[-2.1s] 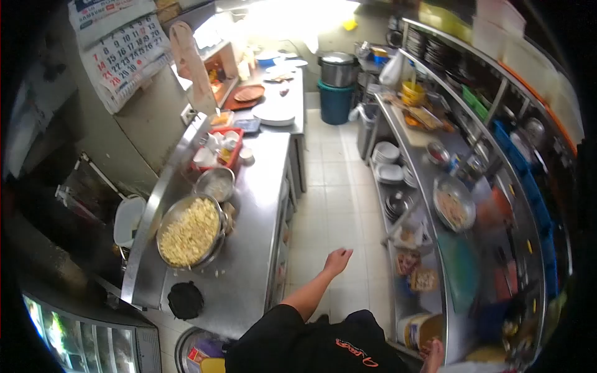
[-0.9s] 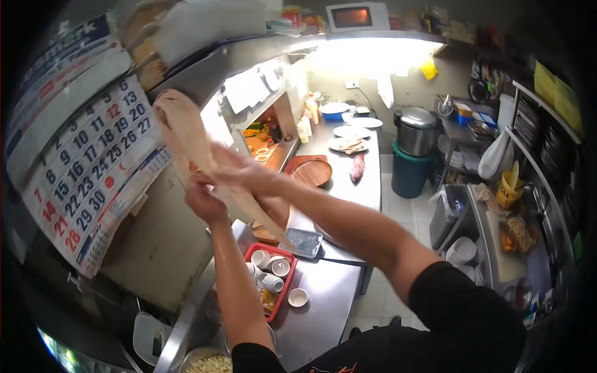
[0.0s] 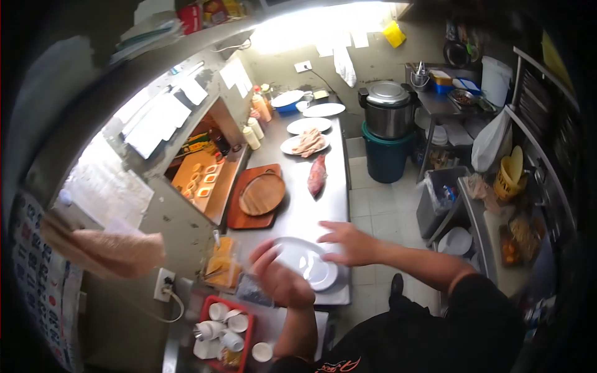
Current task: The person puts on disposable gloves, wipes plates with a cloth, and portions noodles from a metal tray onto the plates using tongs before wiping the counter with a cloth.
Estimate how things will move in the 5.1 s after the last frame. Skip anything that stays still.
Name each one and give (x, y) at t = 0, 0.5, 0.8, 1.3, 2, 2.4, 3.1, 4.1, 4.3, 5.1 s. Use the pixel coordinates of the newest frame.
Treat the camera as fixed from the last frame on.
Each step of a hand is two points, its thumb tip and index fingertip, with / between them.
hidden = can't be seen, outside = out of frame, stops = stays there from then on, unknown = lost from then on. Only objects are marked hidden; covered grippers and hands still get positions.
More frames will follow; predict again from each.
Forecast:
crumpled peach wiping cloth: (308, 142) (308, 142) (310, 142) (388, 97) (377, 85) stops
left hand: (283, 273)/(282, 251) (326, 150)/(325, 152) (312, 143)/(304, 140) (393, 82)/(391, 77) (390, 39)/(385, 39) (383, 36)/(380, 37) (370, 55)/(376, 57) (310, 96)/(311, 97) (305, 99)/(306, 102) (320, 90)/(320, 92)
right hand: (328, 258)/(322, 241) (437, 174)/(435, 172) (408, 142)/(408, 142) (378, 100)/(378, 98) (399, 33)/(400, 31) (422, 29)/(422, 28) (377, 52)/(373, 56) (325, 64)/(318, 75) (330, 60)/(328, 67) (325, 88)/(325, 89)

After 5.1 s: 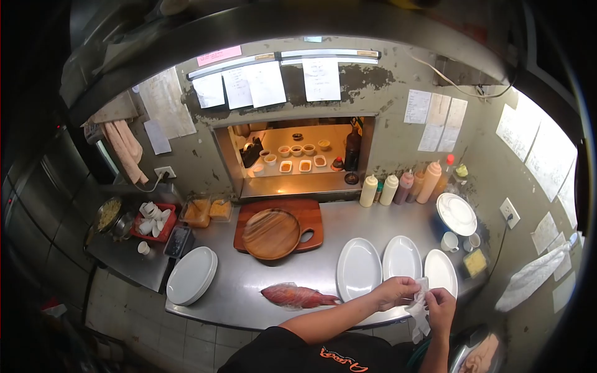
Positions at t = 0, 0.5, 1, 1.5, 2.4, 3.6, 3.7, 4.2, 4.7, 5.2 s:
whole red fish: (297, 297) (297, 297) (297, 297) (297, 297) (297, 297) (297, 297) (289, 293) (303, 282) (142, 340) outside
left hand: (419, 287)/(417, 288) (419, 296)/(419, 295) (415, 288)/(418, 288) (459, 297)/(460, 293) (488, 278)/(484, 277) (339, 330)/(334, 325) (300, 342)/(297, 340) outside outside outside
right hand: (427, 295)/(428, 295) (428, 302)/(427, 303) (436, 306)/(439, 304) (453, 313)/(454, 302) (500, 258)/(488, 245) (314, 297)/(313, 267) (299, 304)/(291, 277) (295, 296)/(293, 280) (132, 350)/(128, 344) outside

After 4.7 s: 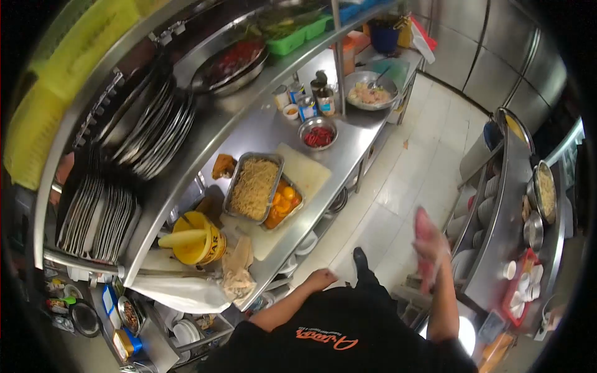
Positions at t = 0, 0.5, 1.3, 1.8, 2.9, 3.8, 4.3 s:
whole red fish: (425, 247) (352, 139) (351, 123) (351, 123) (351, 123) hidden hidden
empty rectangular metal tray: hidden hidden (75, 207) (86, 303) (260, 276) (272, 271) outside
metal tray of noodles: (254, 187) (254, 187) (254, 187) (254, 187) (260, 192) (254, 220) (327, 358)
left hand: (339, 279)/(330, 277) (311, 314)/(314, 321) (66, 208)/(64, 210) (85, 339)/(73, 335) (246, 315)/(244, 310) (250, 284)/(249, 270) outside
right hand: (418, 243)/(425, 228) (348, 125)/(356, 125) (211, 229)/(208, 198) (216, 214)/(205, 204) (266, 158)/(266, 155) (250, 177)/(244, 174) (290, 355)/(285, 349)

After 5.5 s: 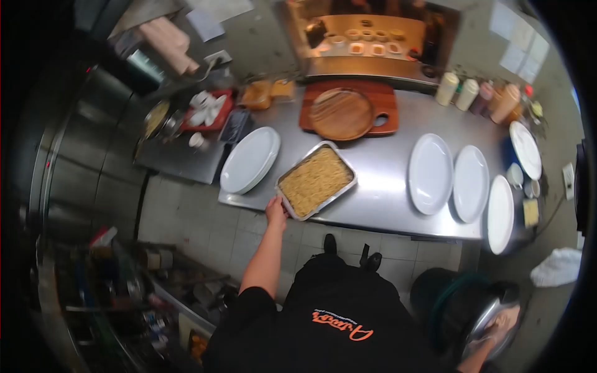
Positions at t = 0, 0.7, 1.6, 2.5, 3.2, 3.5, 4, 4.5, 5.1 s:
crumpled peach wiping cloth: (504, 322) (498, 253) (472, 170) (485, 204) (488, 168) (482, 156) (478, 182) (338, 246) (336, 264)
white oval plate: (250, 159) (250, 159) (250, 159) (250, 159) (250, 159) (250, 159) (250, 159) (250, 162) (211, 239)
white oval plate: (430, 173) (430, 173) (430, 173) (433, 168) (434, 147) (433, 132) (434, 140) stops
white oval plate: (470, 184) (470, 184) (464, 187) (470, 181) (471, 154) (468, 139) (471, 142) stops
white oval plate: (500, 214) (500, 214) (500, 214) (500, 214) (506, 180) (504, 163) stops
left hand: (276, 196)/(278, 196) (315, 166)/(312, 161) (407, 170)/(395, 164) (432, 181)/(430, 156) (456, 188)/(461, 161) (456, 175)/(458, 148) (248, 181)/(250, 192) (230, 188)/(237, 191) (225, 272)/(222, 257)
right hand: (502, 300)/(514, 296) (512, 251)/(516, 246) (470, 158)/(472, 153) (490, 187)/(495, 185) (481, 169)/(496, 150) (482, 147)/(483, 142) (470, 157)/(462, 168) (312, 243)/(320, 242) (304, 267)/(308, 259)

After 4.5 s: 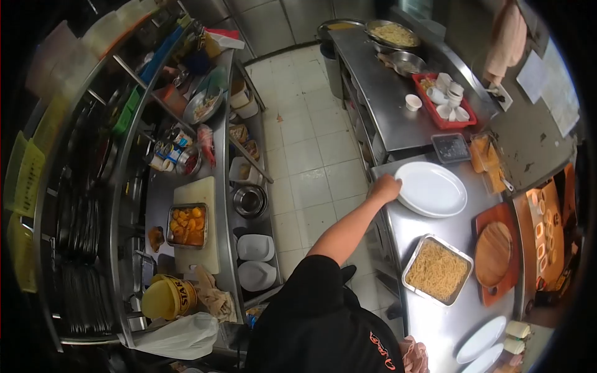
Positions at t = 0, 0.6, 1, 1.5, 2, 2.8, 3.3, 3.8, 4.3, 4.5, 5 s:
crumpled peach wiping cloth: (413, 355) (398, 361) outside (437, 318) (445, 364) outside outside outside outside outside (407, 370)
white oval plate: (430, 188) (347, 208) (299, 245) (475, 319) (439, 370) (433, 369) outside outside stops
left hand: (399, 183)/(396, 189) (319, 246)/(329, 227) (289, 284)/(288, 262) (401, 316)/(414, 310) (435, 357)/(443, 351) (437, 344)/(438, 339) (432, 358)/(430, 353) (426, 372)/(422, 372) (465, 299)/(464, 297) (399, 178)/(385, 169) (393, 183)/(398, 178)
right hand: (404, 330)/(402, 328) (383, 340)/(385, 331) (388, 350)/(396, 331) (465, 301)/(480, 284) (446, 371)/outside (430, 372)/outside outside outside outside outside outside/(410, 359)

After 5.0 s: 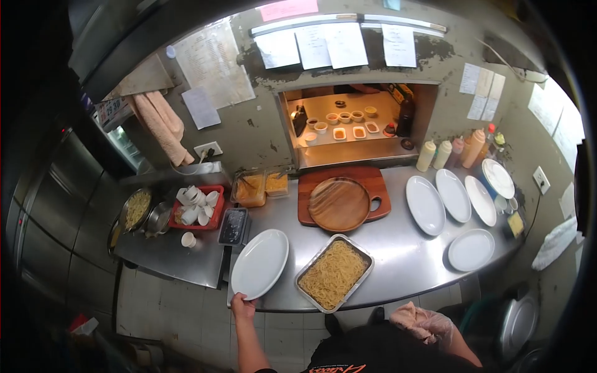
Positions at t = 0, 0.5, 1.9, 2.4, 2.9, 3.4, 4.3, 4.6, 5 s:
crumpled peach wiping cloth: (412, 322) (496, 283) (498, 269) (487, 287) (455, 269) (440, 255) (408, 252) (422, 266) (448, 275)
white oval plate: (259, 264) (382, 226) (454, 281) (439, 295) (418, 263) (408, 258) (406, 260) (406, 257) (410, 255)
left hand: (244, 296)/(243, 288) (345, 280)/(346, 277) (425, 291)/(439, 262) (407, 277)/(401, 282) (393, 275)/(394, 275) (384, 264)/(387, 271) (406, 279)/(410, 283) (405, 278)/(408, 278) (409, 277)/(409, 287)
right hand: (420, 328)/(403, 318) (504, 293)/(500, 252) (496, 260)/(501, 252) (473, 296)/(471, 286) (451, 269)/(453, 260) (436, 255)/(435, 251) (406, 254)/(407, 242) (413, 274)/(413, 261) (447, 283)/(452, 273)

